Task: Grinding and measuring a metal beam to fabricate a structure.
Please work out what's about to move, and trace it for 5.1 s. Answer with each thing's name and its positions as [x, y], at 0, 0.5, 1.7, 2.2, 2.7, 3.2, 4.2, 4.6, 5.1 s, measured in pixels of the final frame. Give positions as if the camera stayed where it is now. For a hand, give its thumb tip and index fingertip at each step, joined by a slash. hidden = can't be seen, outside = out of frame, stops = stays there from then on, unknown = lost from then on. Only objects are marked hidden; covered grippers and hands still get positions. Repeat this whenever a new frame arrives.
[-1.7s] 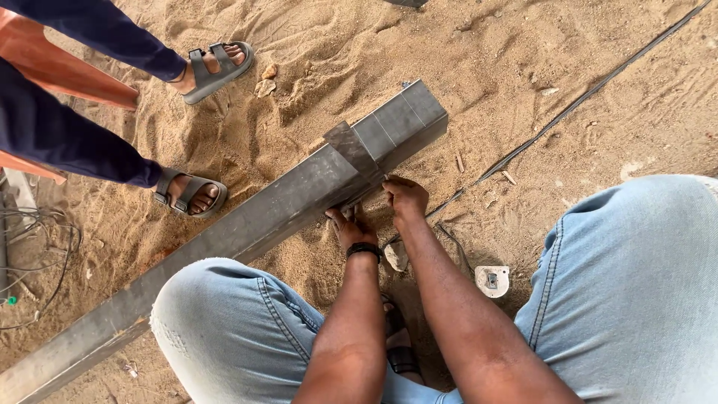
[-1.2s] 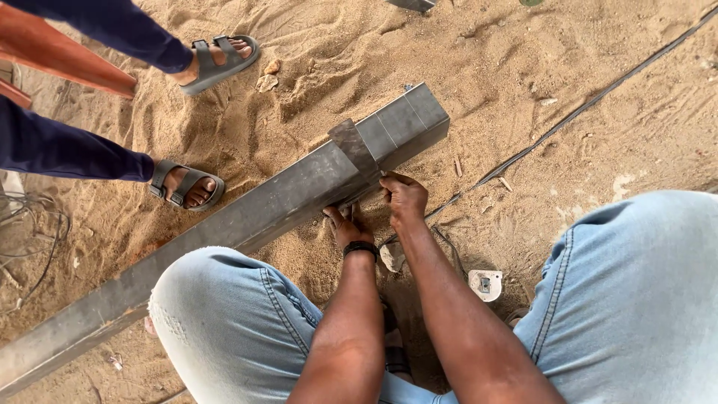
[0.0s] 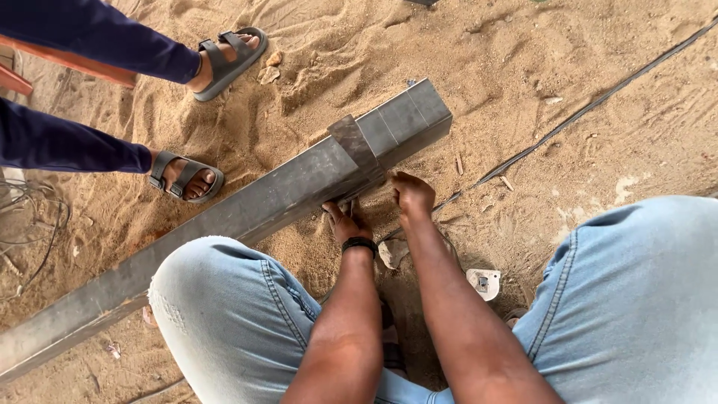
dark metal try square: [359, 153] [362, 154] [365, 153] [379, 153] [380, 150] [373, 150] stops
white chalk marking stick: [392, 174] [388, 177] [472, 128] [554, 66] [532, 85] [474, 121] [403, 176] stops
left hand: [319, 205]/[328, 201] [324, 205]/[331, 202] [325, 201]/[331, 193] [339, 203]/[347, 197] stops
right hand: [393, 181]/[395, 177] [386, 181]/[388, 177] [464, 131]/[464, 136] [545, 75]/[545, 76] [524, 96]/[527, 91] [468, 129]/[469, 136] [403, 184]/[404, 178] stops

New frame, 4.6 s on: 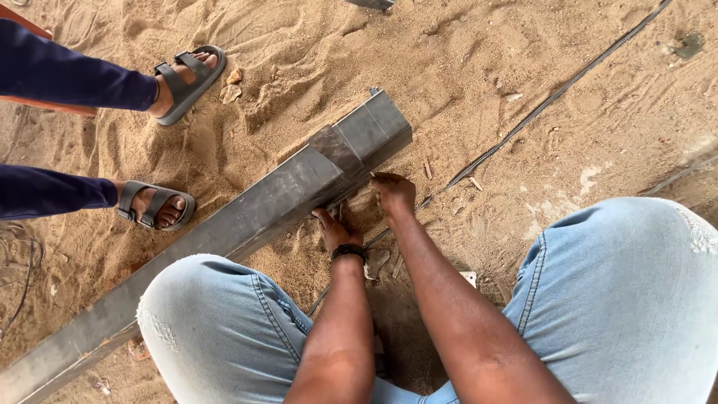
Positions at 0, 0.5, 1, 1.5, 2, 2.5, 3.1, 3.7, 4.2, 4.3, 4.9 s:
dark metal try square: [342, 157] [345, 155] [342, 155] [342, 156] [343, 155] [342, 154] [345, 151] [367, 136] stops
white chalk marking stick: [374, 175] [370, 171] [364, 166] [363, 159] [366, 170] [363, 168] hidden hidden hidden hidden hidden
left hand: [312, 210]/[320, 203] [313, 209]/[321, 202] [312, 209]/[321, 202] [312, 209]/[321, 201] [313, 209]/[322, 202] [312, 210]/[321, 204] [313, 208]/[320, 202] [330, 197]/[338, 191] stops
right hand: [372, 182]/[373, 177] [371, 179]/[374, 173] [362, 172]/[366, 170] [363, 166]/[364, 163] [365, 177]/[367, 174] [361, 173]/[367, 171] [394, 169]/[397, 168] [406, 181]/[407, 179] stops

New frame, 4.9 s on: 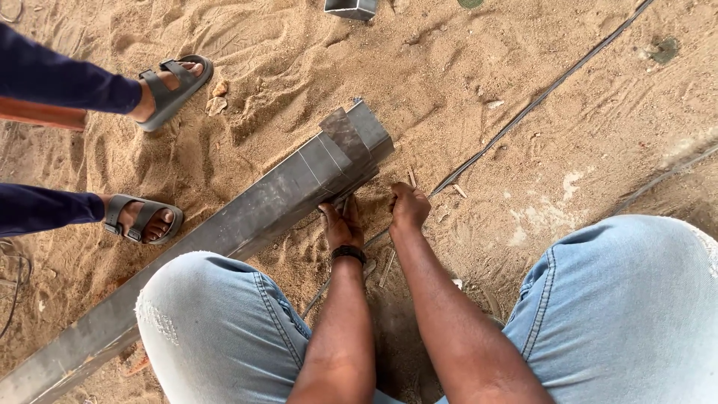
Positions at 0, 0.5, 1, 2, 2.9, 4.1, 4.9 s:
dark metal try square: [352, 145] [353, 143] [353, 143] [353, 146] [352, 142] [368, 139] [363, 88]
white chalk marking stick: hidden hidden hidden [382, 168] [375, 151] [438, 153] hidden
left hand: [322, 203]/[331, 197] [322, 203]/[329, 198] [323, 202]/[330, 196] [324, 203]/[331, 195] [325, 200]/[334, 193] [339, 200]/[353, 199] [359, 135]/[356, 140]
right hand: [392, 189]/[394, 189] [392, 188]/[394, 187] [382, 178]/[385, 174] [380, 172]/[382, 167] [373, 156]/[376, 154] [428, 155]/[426, 155] [383, 128]/[368, 143]

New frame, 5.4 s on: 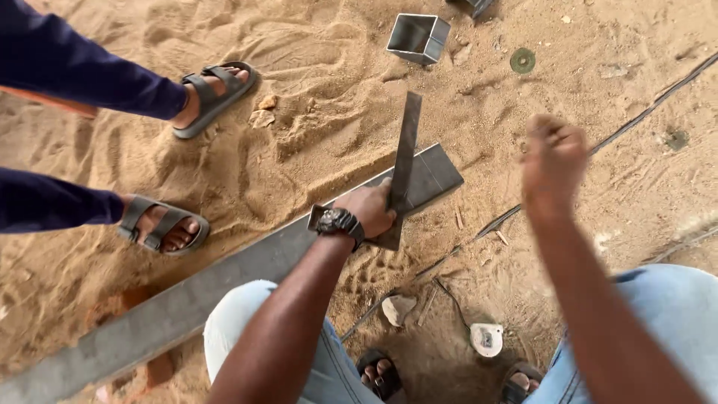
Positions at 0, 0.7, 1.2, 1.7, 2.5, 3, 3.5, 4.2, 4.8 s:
white chalk marking stick: hidden [511, 145] [508, 156] [498, 160] [467, 167] [439, 160] [434, 158] [429, 159] [428, 166]
left hand: [391, 212]/[390, 190] [405, 224]/[395, 185] [399, 222]/[392, 184] [400, 224]/[391, 186] stops
right hand: [534, 122]/[532, 146] [502, 139]/[499, 139] [498, 149]/[496, 149] [486, 154]/[485, 155] [462, 168]/[462, 149] [444, 166]/[443, 161] [435, 164]/[437, 155] [434, 165]/[431, 159] [435, 170]/[430, 165]

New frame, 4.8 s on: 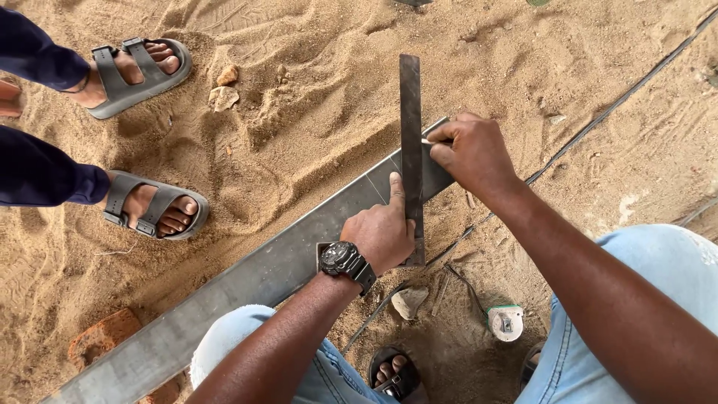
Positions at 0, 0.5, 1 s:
right hand: [441, 147]/[435, 140] [436, 212]/[434, 203] [439, 145]/[438, 136]

